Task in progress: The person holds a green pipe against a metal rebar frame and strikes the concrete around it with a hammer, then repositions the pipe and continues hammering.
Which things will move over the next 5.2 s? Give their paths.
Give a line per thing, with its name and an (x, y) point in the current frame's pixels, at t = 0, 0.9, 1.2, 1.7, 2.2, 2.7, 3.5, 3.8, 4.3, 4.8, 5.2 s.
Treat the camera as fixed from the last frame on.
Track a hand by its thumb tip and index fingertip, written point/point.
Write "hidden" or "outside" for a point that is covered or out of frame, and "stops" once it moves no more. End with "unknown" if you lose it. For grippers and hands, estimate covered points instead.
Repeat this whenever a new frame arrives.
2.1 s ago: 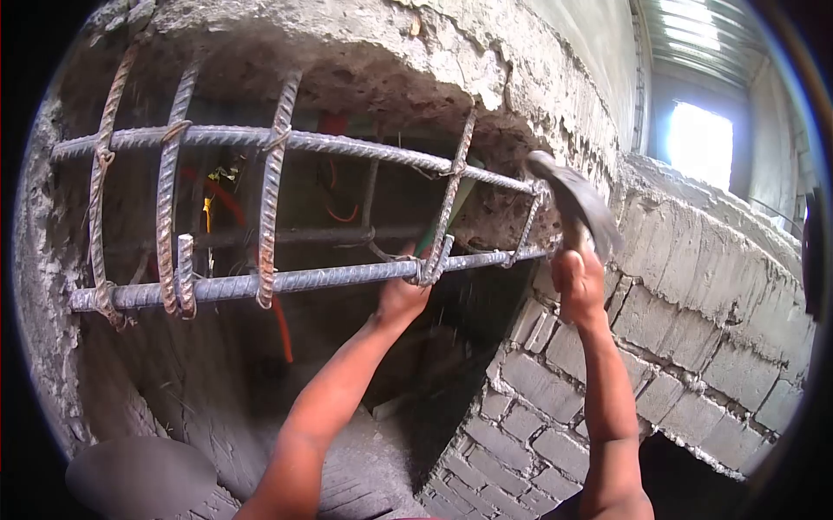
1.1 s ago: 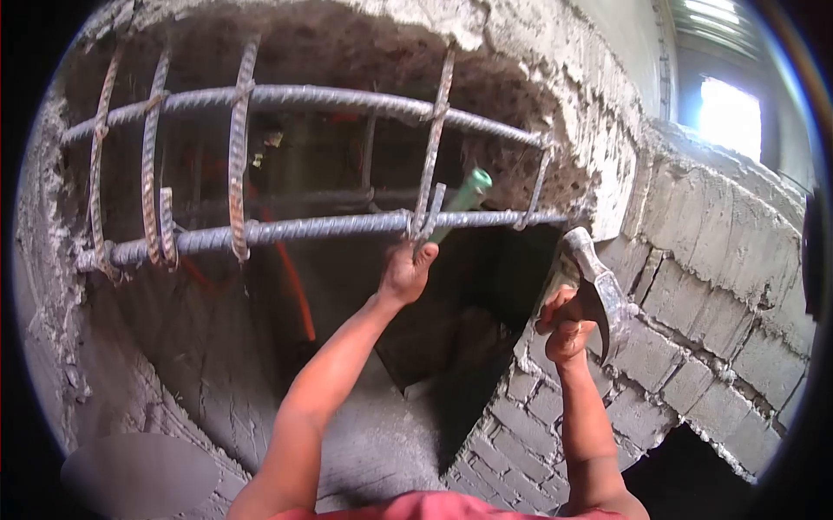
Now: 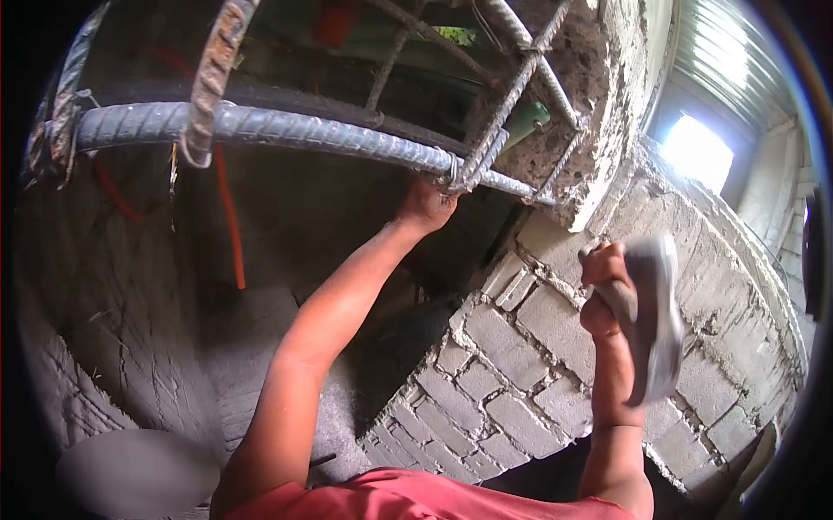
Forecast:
claw hammer with wooden handle: (644, 309) (582, 278) (573, 259) (578, 166) (590, 181) (572, 195) (584, 181) (565, 171) (563, 171) (593, 248) (607, 215)
green pipe: (510, 135) (501, 117) (505, 134) (503, 144) (507, 123) (485, 144) (495, 129) (497, 126) (498, 129) (499, 123) (499, 122)
left hand: (472, 175)/(465, 169) (461, 168)/(453, 170) (475, 178)/(470, 171) (482, 174)/(470, 173) (468, 161)/(463, 153) (456, 171)/(453, 163) (457, 170)/(452, 153) (452, 171)/(452, 164) (453, 164)/(452, 152) (458, 165)/(455, 161) (463, 166)/(455, 157)
right hand: (601, 267)/(593, 270) (578, 269)/(592, 242) (579, 262)/(591, 225) (580, 199)/(592, 207) (585, 209)/(595, 213) (588, 231)/(588, 215) (586, 211)/(596, 209) (574, 198)/(592, 197) (581, 203)/(597, 203) (596, 244)/(611, 229) (607, 225)/(618, 219)

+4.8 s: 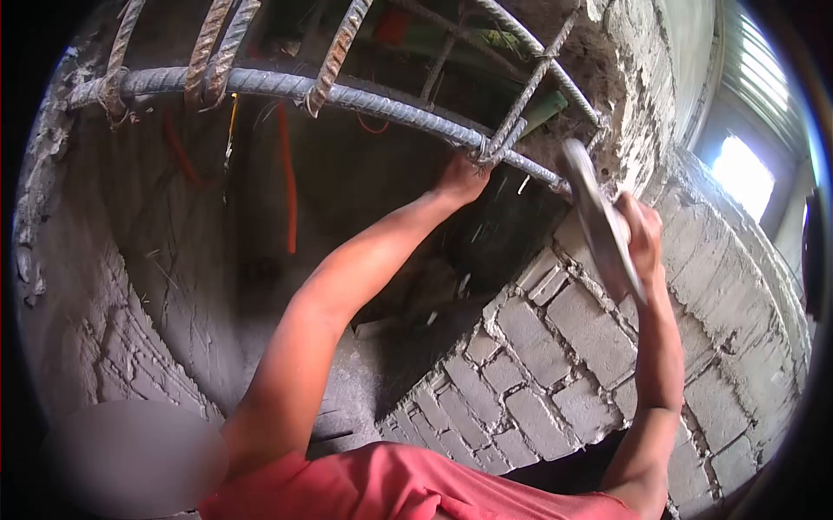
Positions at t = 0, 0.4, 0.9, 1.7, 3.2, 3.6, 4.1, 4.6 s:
claw hammer with wooden handle: (604, 227) (619, 201) (622, 239) (603, 185) (617, 204) (582, 259) (597, 248) (597, 213)
green pipe: (534, 120) (534, 119) (536, 120) (532, 122) (533, 122) (501, 144) (528, 123) (525, 122)
left hand: (496, 153)/(495, 151) (501, 155)/(494, 147) (505, 151)/(495, 145) (507, 152)/(498, 138) (507, 155)/(496, 148) (467, 171)/(446, 167) (479, 156)/(479, 148) (475, 155)/(476, 142)
right hand: (604, 223)/(622, 214) (616, 208)/(630, 207) (613, 230)/(626, 210) (601, 190)/(617, 190) (603, 208)/(613, 205) (577, 262)/(588, 249) (586, 233)/(599, 224) (598, 209)/(607, 203)

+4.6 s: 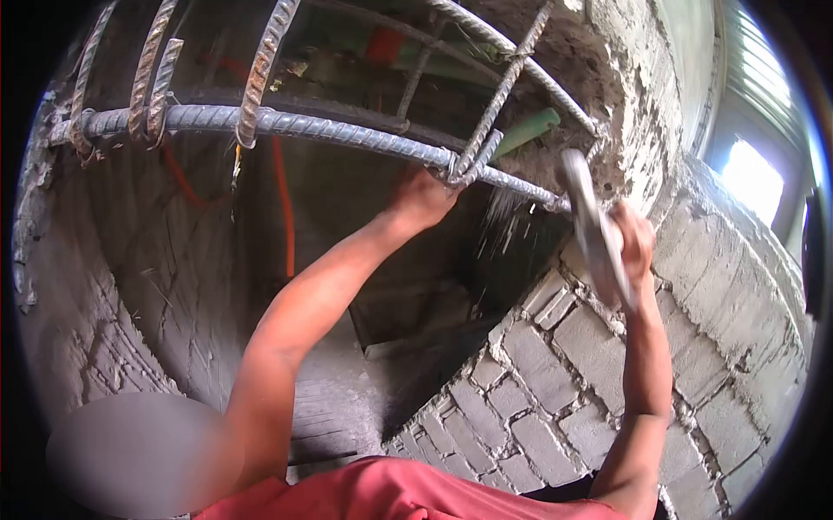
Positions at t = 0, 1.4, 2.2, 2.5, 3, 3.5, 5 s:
claw hammer with wooden handle: (596, 234) (536, 341) (578, 286) (574, 274) (591, 174) (586, 169) (563, 357)
green pipe: (515, 136) (496, 159) (525, 144) (522, 129) (528, 128) (528, 130) (498, 124)
left hand: (462, 174)/(464, 161) (474, 192)/(463, 185) (481, 177)/(476, 161) (487, 177)/(485, 180) (485, 178)/(480, 170) (486, 177)/(484, 177) (469, 167)/(463, 170)
right hand: (597, 229)/(608, 222) (514, 361)/(525, 361) (589, 300)/(616, 271) (586, 281)/(615, 249) (601, 192)/(627, 184) (596, 179)/(623, 174) (535, 385)/(542, 387)

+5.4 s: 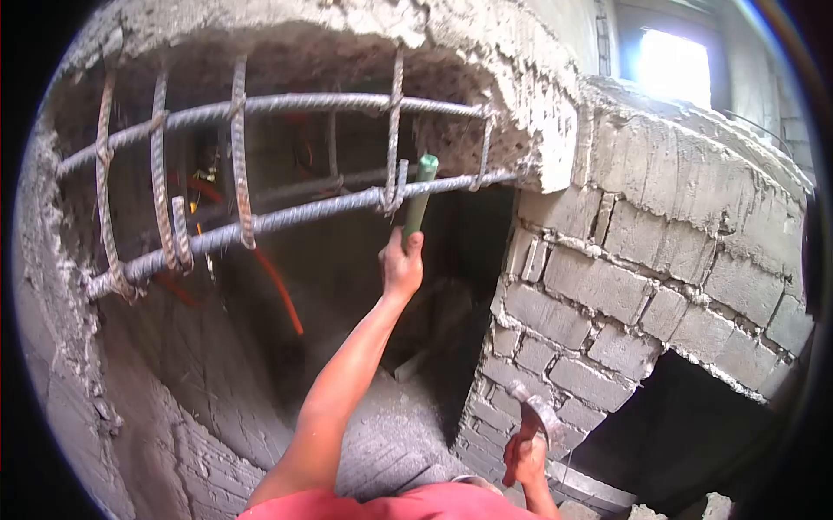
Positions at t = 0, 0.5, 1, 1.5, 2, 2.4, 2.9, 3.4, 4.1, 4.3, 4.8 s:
claw hammer with wooden handle: (534, 419) (516, 407) (512, 412) (528, 367) (578, 315) (540, 225) (541, 226) (533, 191) (499, 178) (524, 201) (469, 163)
green pipe: (418, 201) (394, 228) (403, 240) (407, 204) (425, 165) (432, 155) (431, 153) (422, 150) (426, 151) (424, 150) (424, 158)
left hand: (421, 231)/(412, 237) (394, 258)/(398, 266) (411, 269)/(402, 278) (407, 237)/(416, 245) (422, 201)/(422, 212) (419, 202)/(412, 188) (415, 202)/(407, 187) (411, 197)/(406, 197) (412, 200)/(407, 186) (411, 197)/(406, 183) (416, 201)/(413, 197)
right hand: (528, 443)/(510, 454) (506, 427)/(501, 432) (505, 427)/(503, 432) (524, 388)/(509, 390) (535, 334)/(518, 307) (504, 251)/(486, 234) (481, 245)/(484, 234) (509, 215)/(497, 222) (482, 231)/(481, 239) (495, 218)/(493, 232) (478, 194)/(486, 216)

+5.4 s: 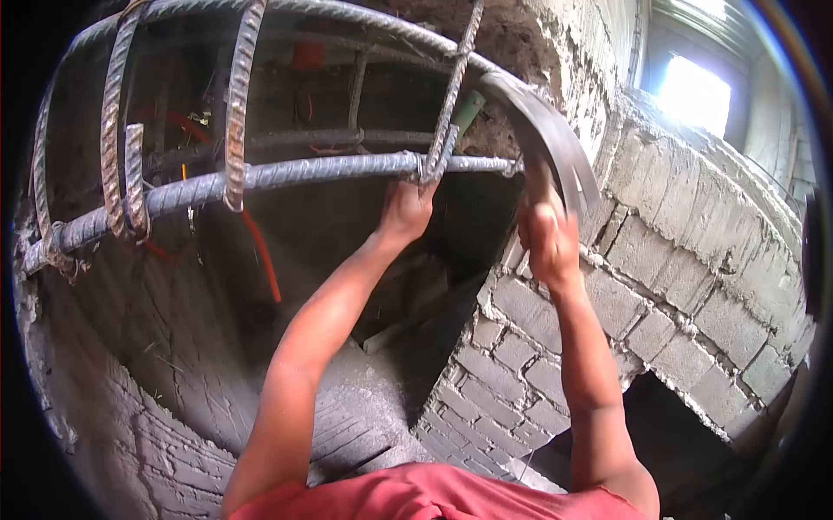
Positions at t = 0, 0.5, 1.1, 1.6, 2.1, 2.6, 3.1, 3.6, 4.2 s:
claw hammer with wooden handle: (541, 149) (577, 201) (628, 309) (642, 368) (536, 183) (578, 173) (650, 271) (578, 270) (542, 326)
green pipe: (459, 123) (459, 124) (460, 124) (461, 125) (460, 120) (456, 128) (457, 128) (458, 125) (449, 180)
left hand: (441, 171)/(431, 157) (437, 170)/(424, 169) (442, 174)/(426, 186) (437, 171)/(427, 165) (435, 174)/(435, 177) (434, 178)/(425, 192) (432, 174)/(425, 189) (434, 178)/(423, 189) (440, 208)/(425, 214)
right hand: (542, 200)/(525, 214) (557, 214)/(534, 229) (589, 236)/(552, 231) (601, 369)/(567, 266) (534, 233)/(504, 238) (556, 232)/(525, 233) (581, 261)/(555, 248) (528, 255)/(534, 248) (523, 352)/(500, 331)

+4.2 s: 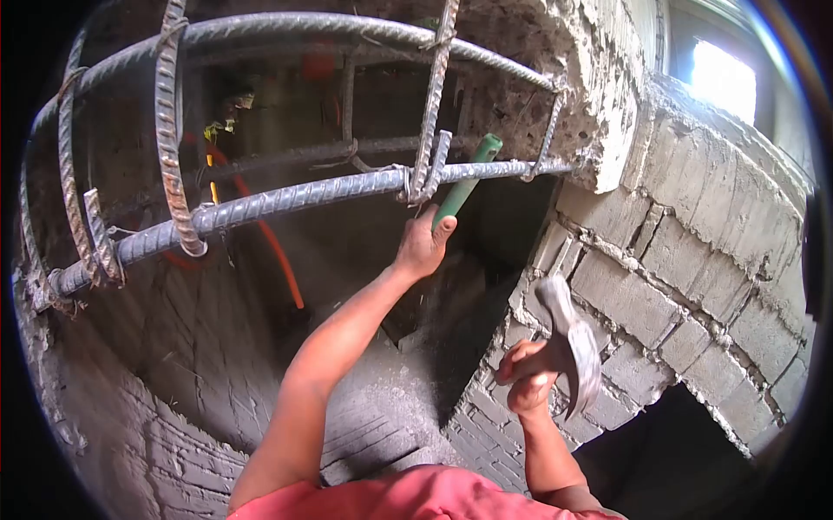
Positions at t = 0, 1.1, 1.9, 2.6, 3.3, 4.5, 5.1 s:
claw hammer with wooden handle: (562, 351) (544, 170) (526, 157) (671, 191) (534, 143) (564, 161) (633, 260)
green pipe: (465, 186) (462, 139) (461, 148) (442, 152) (463, 142) (459, 161) (459, 154)
left hand: (454, 219)/(441, 223) (428, 187)/(417, 217) (429, 191)/(413, 215) (413, 181)/(412, 222) (423, 182)/(415, 221) (439, 198)/(433, 231) (440, 196)/(431, 231)
right hand: (537, 381)/(517, 353) (548, 224)/(548, 232) (543, 197)/(556, 214) (631, 289)/(574, 235) (553, 191)/(557, 209) (565, 220)/(552, 235) (580, 228)/(571, 228)

